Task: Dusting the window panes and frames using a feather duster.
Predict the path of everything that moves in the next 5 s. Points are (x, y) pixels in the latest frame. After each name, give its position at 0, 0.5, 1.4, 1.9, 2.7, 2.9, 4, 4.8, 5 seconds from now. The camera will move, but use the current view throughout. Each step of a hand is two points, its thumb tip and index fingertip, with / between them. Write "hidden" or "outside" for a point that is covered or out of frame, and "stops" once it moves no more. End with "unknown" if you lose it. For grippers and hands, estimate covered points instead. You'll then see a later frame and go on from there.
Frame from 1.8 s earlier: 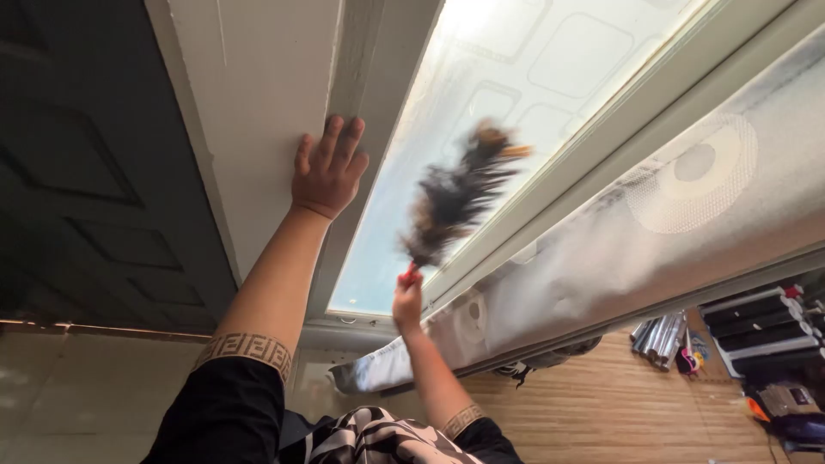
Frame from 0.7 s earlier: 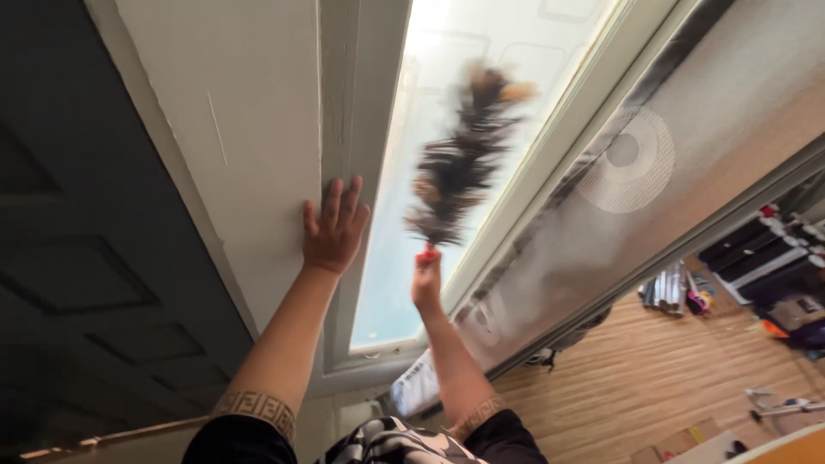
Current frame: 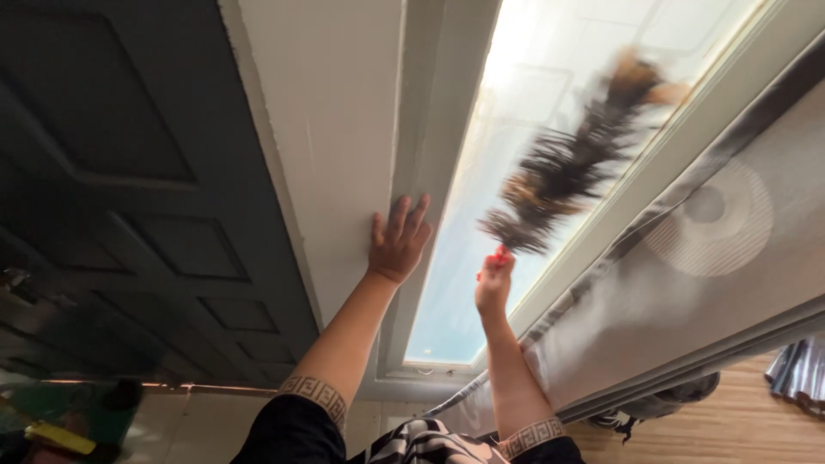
feather duster with red handle: (565, 165) (454, 224) (572, 155) (488, 177) (516, 210) (554, 238) (484, 219) (555, 152) (564, 191)
left hand: (427, 224)/(418, 228) (407, 235)/(409, 230) (414, 230)/(403, 241) (413, 231)/(405, 239) (421, 229)/(413, 231) (421, 225)/(410, 232) (414, 223)/(406, 231) stops
right hand: (488, 259)/(493, 252) (436, 302)/(440, 300) (495, 257)/(499, 252) (454, 275)/(463, 270) (472, 284)/(477, 281) (483, 298)/(492, 291) (450, 294)/(455, 288) (475, 254)/(479, 250) (480, 266)/(484, 265)

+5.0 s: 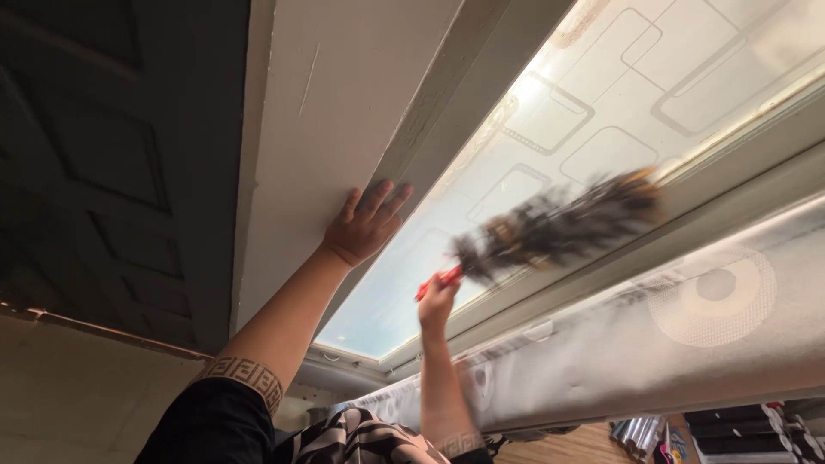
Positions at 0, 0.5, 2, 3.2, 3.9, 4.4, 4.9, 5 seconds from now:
feather duster with red handle: (541, 233) (551, 192) (537, 257) (484, 205) (468, 213) (503, 263) (515, 251) (507, 275)
left hand: (399, 216)/(384, 221) (402, 218)/(390, 218) (406, 220)/(396, 219) (404, 222)/(401, 216) (403, 219)/(407, 205) (402, 219)/(389, 219) stops
right hand: (437, 273)/(441, 273) (448, 264)/(452, 262) (445, 294)/(447, 297) (406, 282)/(410, 278) (392, 284)/(399, 280) (415, 301)/(419, 302) (434, 294)/(439, 292) (426, 309)/(430, 309)

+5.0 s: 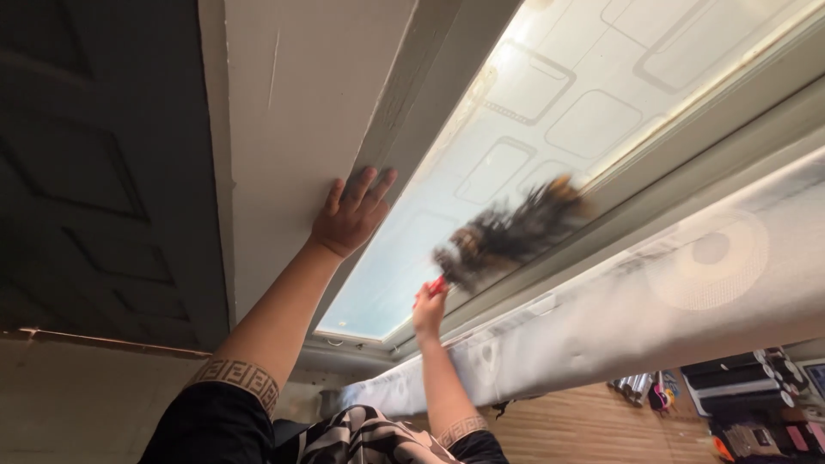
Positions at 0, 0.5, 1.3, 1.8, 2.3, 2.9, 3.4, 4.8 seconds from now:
feather duster with red handle: (500, 237) (463, 212) (479, 208) (417, 232) (432, 261) (454, 250) (463, 208) (460, 198)
right hand: (425, 284)/(429, 283) (402, 271)/(405, 267) (411, 264)/(413, 266) (372, 291)/(375, 289) (370, 311)/(372, 313) (386, 300)/(388, 303) (401, 268)/(401, 270) (393, 265)/(396, 263)

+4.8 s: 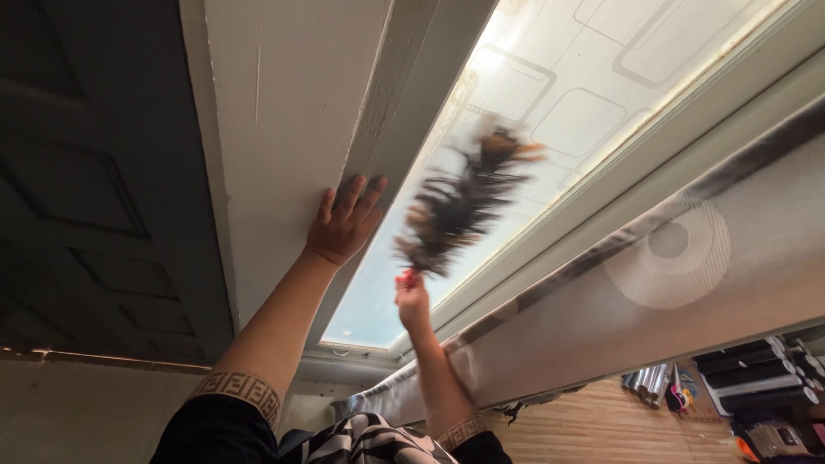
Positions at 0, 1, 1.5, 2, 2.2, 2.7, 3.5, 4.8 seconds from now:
feather duster with red handle: (459, 206) (471, 248) (472, 218) (439, 231) (462, 197) (429, 219) (437, 203) (440, 205)
right hand: (397, 276)/(400, 275) (401, 296)/(402, 299) (406, 279)/(408, 279) (377, 292)/(380, 291) (403, 270)/(406, 269) (384, 298)/(393, 293) (417, 292)/(427, 281) (412, 283)/(411, 279)

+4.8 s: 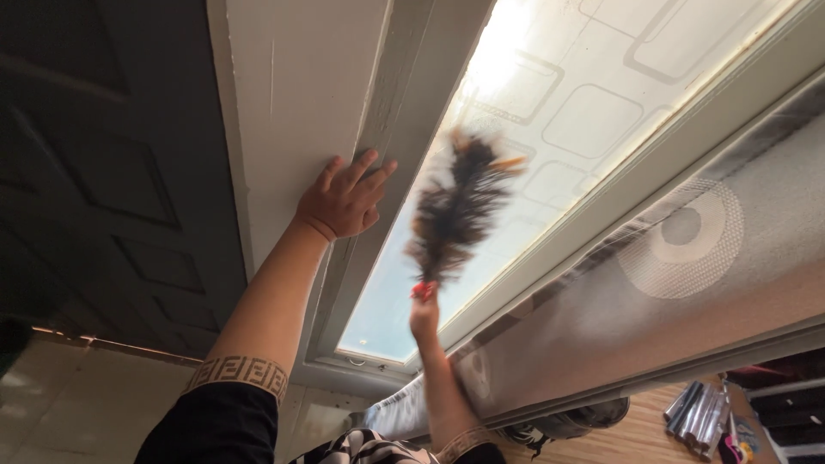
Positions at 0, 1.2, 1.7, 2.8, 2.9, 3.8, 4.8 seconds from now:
feather duster with red handle: (455, 213) (462, 257) (523, 219) (442, 217) (453, 181) (501, 196) (450, 259)
right hand: (418, 289)/(418, 285) (408, 309)/(408, 307) (442, 272)/(445, 271) (385, 284)/(385, 286) (397, 264)/(400, 261) (435, 264)/(435, 267) (395, 309)/(394, 313)

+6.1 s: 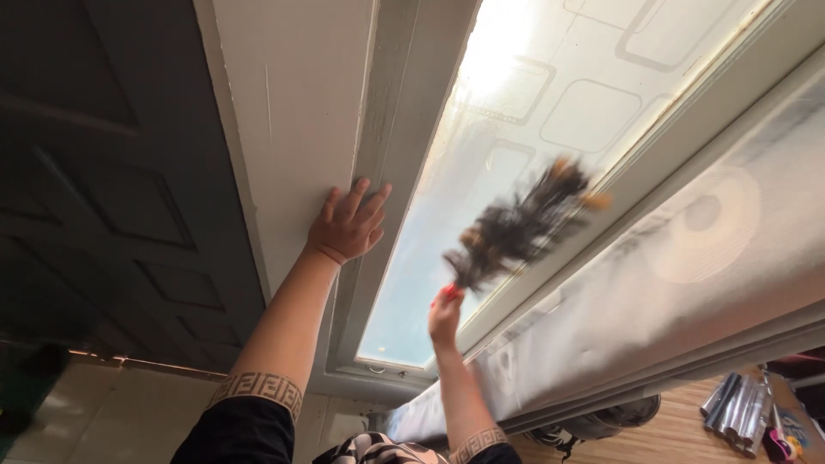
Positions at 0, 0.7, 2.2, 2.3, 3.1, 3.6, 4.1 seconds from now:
feather duster with red handle: (516, 231) (515, 240) (498, 252) (449, 268) (458, 256) (520, 233) (515, 186)
right hand: (444, 287)/(444, 291) (454, 300)/(459, 300) (431, 306)/(430, 311) (406, 322)/(404, 328) (405, 312)/(407, 315) (441, 286)/(439, 290) (444, 266)/(443, 271)

